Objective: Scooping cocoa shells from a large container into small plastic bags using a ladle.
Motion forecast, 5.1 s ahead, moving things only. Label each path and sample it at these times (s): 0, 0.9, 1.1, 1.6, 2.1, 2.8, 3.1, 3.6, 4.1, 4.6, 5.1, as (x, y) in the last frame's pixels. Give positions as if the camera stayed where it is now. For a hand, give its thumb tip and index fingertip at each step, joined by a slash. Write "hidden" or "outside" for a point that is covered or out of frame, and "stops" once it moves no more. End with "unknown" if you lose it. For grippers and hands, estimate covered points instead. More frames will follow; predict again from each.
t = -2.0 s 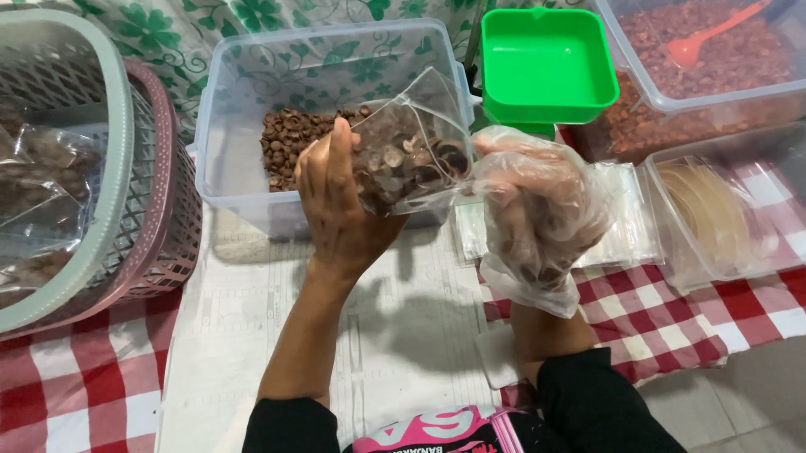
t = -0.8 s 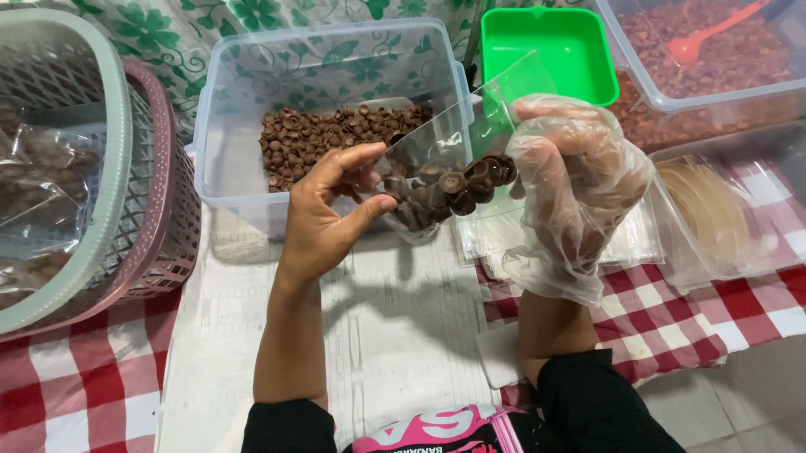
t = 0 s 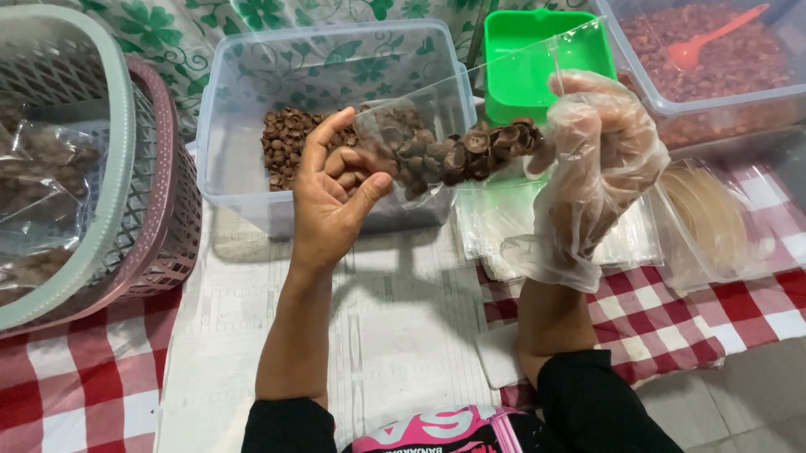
clear zip bag of cocoa shells: (469, 123) (427, 143) (410, 165) (392, 189) (369, 182) (332, 186) (334, 182) (336, 181) (323, 171) (295, 221) (279, 214)
metal ladle with dark handle: hidden hidden hidden hidden (403, 142) (431, 163) (428, 154) (425, 152) (433, 150) stops
left hand: (387, 173)/(350, 113) (417, 209)/(343, 113) (449, 240)/(381, 137) (436, 218)/(371, 136) (395, 198)/(322, 118) (360, 181)/(281, 108) (365, 181)/(290, 111) (369, 180)/(295, 112) (365, 184)/(274, 116) (344, 215)/(211, 245) (337, 210)/(199, 253)
right hand: (588, 115)/(552, 141) (508, 138)/(495, 154) (446, 168)/(442, 168) (401, 205)/(409, 184) (406, 237)/(422, 150) (424, 183)/(426, 147) (421, 165)/(425, 145) (416, 148)/(425, 149) (431, 135)/(439, 141) (442, 120)/(451, 133) (439, 128)/(450, 135)

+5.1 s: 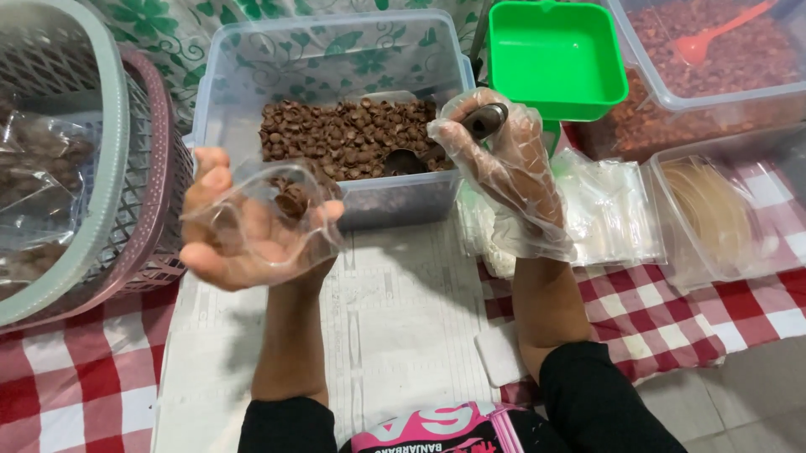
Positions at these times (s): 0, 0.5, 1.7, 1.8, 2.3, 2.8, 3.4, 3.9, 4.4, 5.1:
clear zip bag of cocoa shells: (277, 214) (342, 126) (351, 131) (350, 130) (350, 128) (346, 133) (314, 127) (299, 126) (298, 126) (292, 134)
metal ladle with dark handle: (441, 146) (439, 145) (496, 96) (498, 91) (517, 78) (447, 123) (486, 120) (426, 147) (426, 157) (427, 135)
left hand: (336, 208)/(193, 256) (371, 130)/(311, 84) (382, 143)/(321, 83) (382, 143)/(322, 83) (383, 140)/(321, 81) (373, 137)/(305, 82) (355, 128)/(259, 83) (342, 124)/(240, 83) (342, 125)/(242, 84) (325, 130)/(221, 91)
right hand: (443, 125)/(453, 131) (436, 120)/(447, 134) (570, 58)/(578, 65) (584, 59)/(591, 66) (617, 81)/(627, 99) (521, 175)/(549, 165) (570, 210)/(541, 229) (422, 149)/(427, 149) (416, 169)/(431, 151) (414, 184)/(423, 158)

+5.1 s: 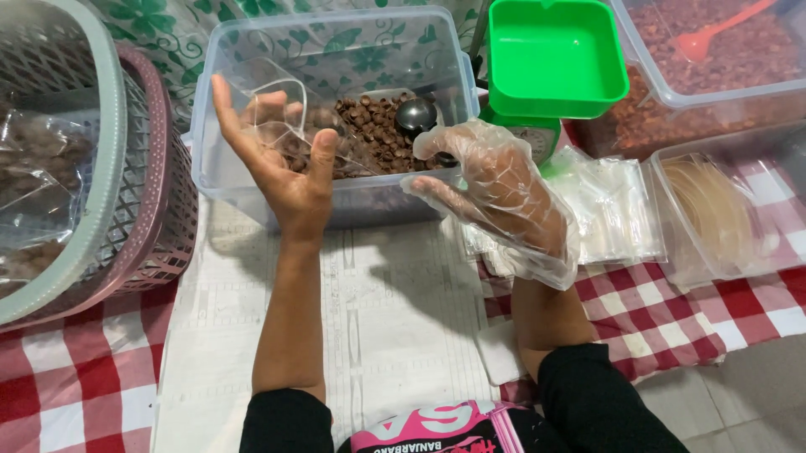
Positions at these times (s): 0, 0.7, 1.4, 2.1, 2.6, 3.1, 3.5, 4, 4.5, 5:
clear zip bag of cocoa shells: (290, 130) (315, 189) (385, 116) (396, 128) (388, 119) (384, 121) (407, 137) (431, 144) (438, 141) (427, 138)
left hand: (323, 126)/(218, 87) (352, 217)/(207, 140) (396, 181)/(348, 99) (428, 210)/(382, 119) (425, 214)/(383, 118) (425, 214)/(394, 130) (432, 222)/(403, 131) (440, 231)/(412, 139) (442, 232)/(416, 134) (433, 219)/(397, 120)
right hand: (413, 180)/(422, 154) (379, 265)/(378, 157) (425, 172)/(408, 110) (416, 196)/(426, 109) (430, 197)/(439, 101) (425, 185)/(429, 113) (424, 200)/(420, 119) (427, 207)/(439, 91) (443, 172)/(452, 87) (475, 137)/(455, 86)

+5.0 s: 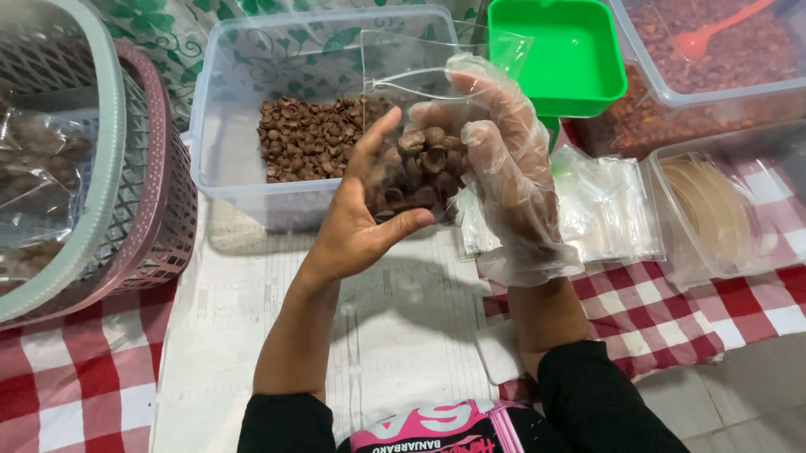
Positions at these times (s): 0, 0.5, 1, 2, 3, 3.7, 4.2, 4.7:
clear zip bag of cocoa shells: (426, 132) (439, 131) (429, 145) (409, 144) (378, 162) (350, 164) stops
left hand: (432, 214)/(396, 115) (407, 199)/(409, 121) (431, 217)/(408, 125) (411, 183)/(349, 99) (431, 226)/(336, 97) (393, 188)/(311, 84) (393, 184)/(312, 84) (398, 184)/(318, 85)
right hand: (474, 130)/(454, 80) (486, 124)/(460, 79) (474, 137)/(453, 85) (458, 144)/(467, 142) (407, 211)/(408, 185) (432, 169)/(446, 119) (449, 164)/(455, 137) (434, 173)/(432, 131)

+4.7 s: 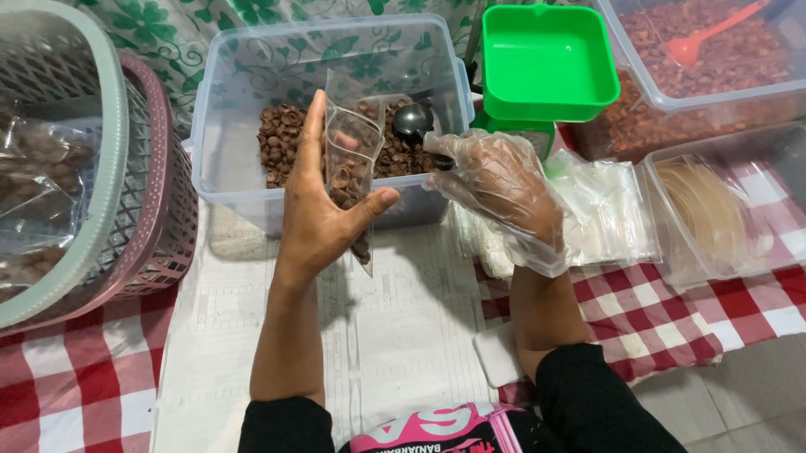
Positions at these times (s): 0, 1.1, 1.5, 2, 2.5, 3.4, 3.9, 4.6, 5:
clear zip bag of cocoa shells: (353, 170) (352, 170) (355, 168) (356, 168) (357, 169) (351, 152) (349, 146) stops
metal ladle with dark handle: (424, 138) (428, 122) (422, 139) (412, 130) (411, 138) (427, 131) (444, 120) (452, 105) (451, 107)
left hand: (394, 189)/(316, 94) (393, 189)/(316, 93) (396, 191)/(319, 94) (396, 190)/(321, 93) (397, 193)/(322, 95) (396, 181)/(304, 95) (388, 170)/(297, 92) stops
right hand: (430, 178)/(429, 137) (438, 118)/(457, 117) (424, 134)/(430, 107) (409, 131)/(416, 126) (400, 141)/(409, 137) (431, 102)/(439, 119) (487, 74)/(489, 85) (538, 66)/(537, 80) (536, 66)/(536, 78)

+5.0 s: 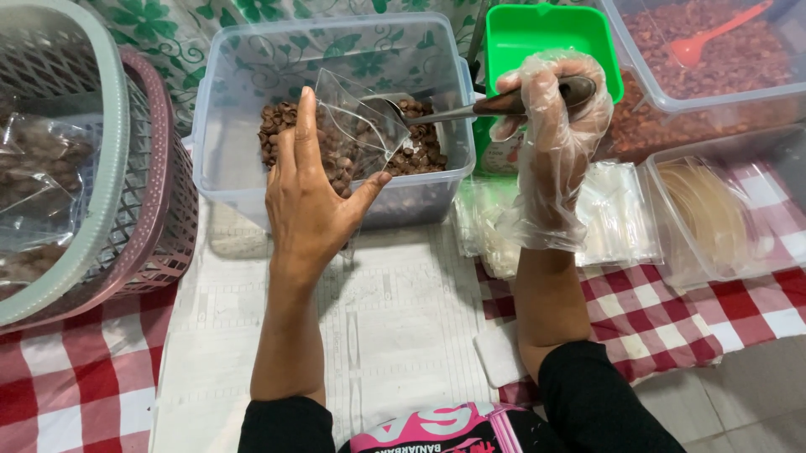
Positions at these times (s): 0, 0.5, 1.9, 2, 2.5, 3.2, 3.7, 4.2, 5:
metal ladle with dark handle: (463, 112) (465, 111) (503, 90) (503, 90) (503, 91) stops
right hand: (542, 69)/(542, 80) (546, 66)/(544, 84) (615, 72)/(620, 75) (616, 73)/(621, 74) (618, 74)/(621, 78) (621, 80)/(627, 76) (621, 76)/(624, 74) stops

